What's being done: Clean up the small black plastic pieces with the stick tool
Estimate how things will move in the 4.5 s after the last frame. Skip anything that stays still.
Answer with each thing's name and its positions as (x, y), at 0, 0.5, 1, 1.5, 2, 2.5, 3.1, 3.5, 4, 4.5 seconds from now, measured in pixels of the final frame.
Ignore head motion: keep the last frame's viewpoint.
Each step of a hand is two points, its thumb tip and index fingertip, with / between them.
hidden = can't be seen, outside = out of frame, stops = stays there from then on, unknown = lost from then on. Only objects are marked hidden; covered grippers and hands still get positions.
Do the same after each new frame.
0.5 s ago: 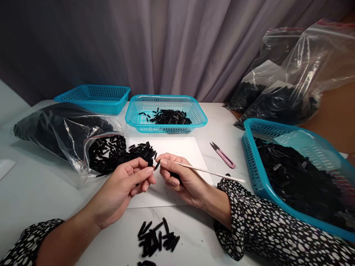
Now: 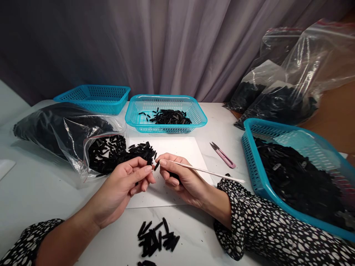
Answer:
white-wrapped stick tool: (202, 171) (197, 234) (203, 187) (207, 175) (208, 173) (207, 173) (207, 174) (213, 165) (204, 183) (210, 173)
handful of black plastic pieces: (174, 176) (175, 176) (175, 176) (175, 176) (177, 177) (178, 177) (178, 179) (177, 171) (173, 183) (176, 176)
small black plastic piece: hidden hidden (151, 170) (156, 164) (156, 165) (157, 166) (157, 168) hidden hidden hidden
small black plastic piece: hidden hidden hidden hidden hidden hidden hidden (152, 165) (154, 174) (160, 167)
left hand: (155, 165)/(150, 173) (151, 162)/(144, 169) (158, 176)/(149, 178) (152, 161)/(149, 169) (152, 165)/(150, 160) (152, 166)/(148, 166) (153, 168)/(150, 169) (154, 170)/(149, 172) (156, 178)/(153, 178) (152, 165)/(144, 157)
right hand: (157, 162)/(158, 168) (147, 242)/(150, 241) (154, 165)/(154, 170) (158, 160)/(157, 164) (160, 162)/(156, 162) (161, 162)/(156, 161) (160, 164)/(155, 164) (165, 156)/(168, 164) (154, 168)/(156, 173) (162, 159)/(160, 165)

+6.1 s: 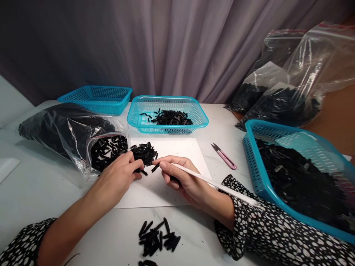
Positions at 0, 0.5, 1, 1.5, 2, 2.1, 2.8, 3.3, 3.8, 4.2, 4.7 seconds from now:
white-wrapped stick tool: (209, 181) (210, 176) (201, 178) (206, 177) (208, 176) (207, 175) (206, 173) (203, 176) (204, 174) (202, 172) (202, 171)
left hand: (140, 171)/(143, 175) (135, 163)/(138, 172) (150, 163)/(147, 170) (150, 163)/(146, 165) (151, 162)/(147, 159) (151, 162)/(147, 159) (155, 166)/(148, 166) (133, 174)/(139, 177) (131, 169)/(131, 177) (153, 165)/(148, 170) (151, 166)/(147, 168)
right hand: (159, 161)/(151, 165) (162, 161)/(157, 166) (154, 167)/(157, 170) (160, 160)/(163, 169) (160, 162)/(154, 162) (159, 162)/(154, 162) (158, 162)/(166, 173) (157, 164)/(157, 168) (159, 162)/(160, 168) (159, 160)/(164, 170) (161, 159)/(164, 168)

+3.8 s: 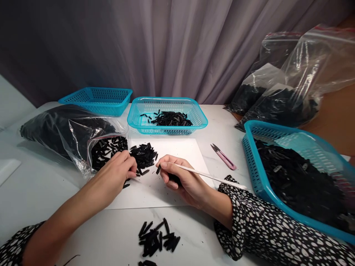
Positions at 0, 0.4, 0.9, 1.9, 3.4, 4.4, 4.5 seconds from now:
white-wrapped stick tool: (203, 174) (202, 173) (201, 172) (209, 176) (212, 187) stops
left hand: (131, 170)/(131, 178) (152, 166)/(148, 171) (151, 167)/(147, 169) (156, 172)/(159, 170) (149, 175)/(160, 177) (147, 172)/(157, 171) (145, 171)/(156, 169)
right hand: (159, 162)/(160, 169) (159, 160)/(164, 171) (160, 159)/(164, 169) (162, 160)/(168, 175) (161, 166)/(162, 173) stops

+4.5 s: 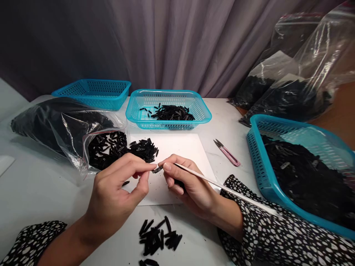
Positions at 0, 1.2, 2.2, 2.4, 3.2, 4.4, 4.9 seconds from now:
white-wrapped stick tool: (219, 186) (213, 187) (208, 178) (217, 166) (206, 177) (209, 169) (206, 175)
handful of black plastic pieces: (179, 183) (176, 180) (178, 178) (180, 171) (175, 178) (177, 172) (173, 177)
left hand: (144, 168)/(156, 167) (144, 161)/(146, 166) (150, 160)/(146, 161) (153, 163)/(148, 162) (142, 163)/(142, 164) (149, 158)/(147, 164) (153, 162)/(153, 172)
right hand: (162, 165)/(162, 173) (159, 162)/(162, 169) (164, 163)/(162, 163) (170, 158)/(173, 163) (159, 162)/(158, 165) (166, 154)/(170, 165) (159, 161)/(161, 168)

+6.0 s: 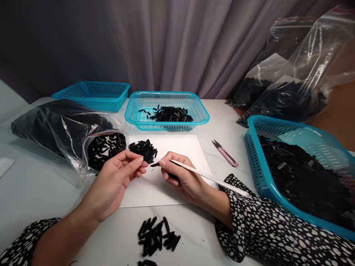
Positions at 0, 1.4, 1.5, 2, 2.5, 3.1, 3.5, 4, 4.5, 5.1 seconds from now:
white-wrapped stick tool: (204, 175) (204, 178) (203, 178) (203, 180) (203, 179) (195, 219) (190, 215) (181, 220) (209, 262) outside
handful of black plastic pieces: (173, 177) (173, 179) (173, 179) (173, 181) (173, 181) (164, 192) (168, 178) (166, 177) (170, 187) hidden
small black plastic piece: hidden hidden hidden hidden hidden (137, 164) (144, 173) (149, 173) (145, 184) (147, 201)
left hand: (147, 155)/(142, 160) (149, 166)/(148, 158) (146, 168)/(150, 161) (155, 165)/(156, 174) (156, 169)/(156, 178) (142, 160)/(142, 145) (147, 164)/(144, 146) (147, 164)/(138, 144) (135, 187)/(138, 170) (126, 242)/(146, 229)
right hand: (158, 161)/(164, 168) (158, 165)/(157, 165) (158, 165)/(157, 166) (157, 166)/(156, 167) (158, 166)/(155, 169) (145, 209)/(147, 208) (148, 188)/(152, 181) (144, 181)/(151, 177) (145, 189)/(150, 192) (144, 205)/(152, 202)

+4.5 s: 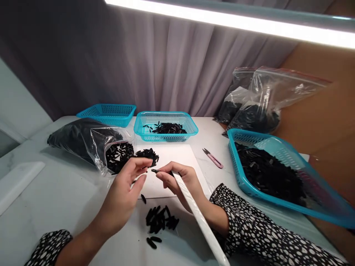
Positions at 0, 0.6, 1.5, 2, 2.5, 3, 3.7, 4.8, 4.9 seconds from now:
white-wrapped stick tool: (196, 214) (196, 232) (171, 124) (159, 175) (167, 187) (176, 190) (185, 185) (195, 180) (197, 179)
handful of black plastic pieces: (171, 174) hidden hidden (171, 128) stops
handful of black plastic pieces: hidden hidden hidden (141, 160) (149, 169) (153, 168) stops
small black plastic piece: (155, 171) (157, 178) hidden hidden hidden hidden hidden hidden hidden
left hand: (148, 173)/(150, 162) (140, 217)/(154, 208) (137, 171)/(142, 176) (143, 164)/(140, 169) (154, 154)/(156, 160) (159, 157)/(159, 162) (162, 157)/(162, 166) (161, 158)/(164, 161) (160, 157)/(166, 161)
right hand: (155, 173)/(158, 177) (156, 178)/(159, 181) (164, 112)/(161, 121) (148, 163)/(146, 159) (150, 163)/(143, 164) (158, 167)/(158, 167) (167, 159)/(165, 159) (167, 158)/(166, 160) (168, 157)/(168, 161)

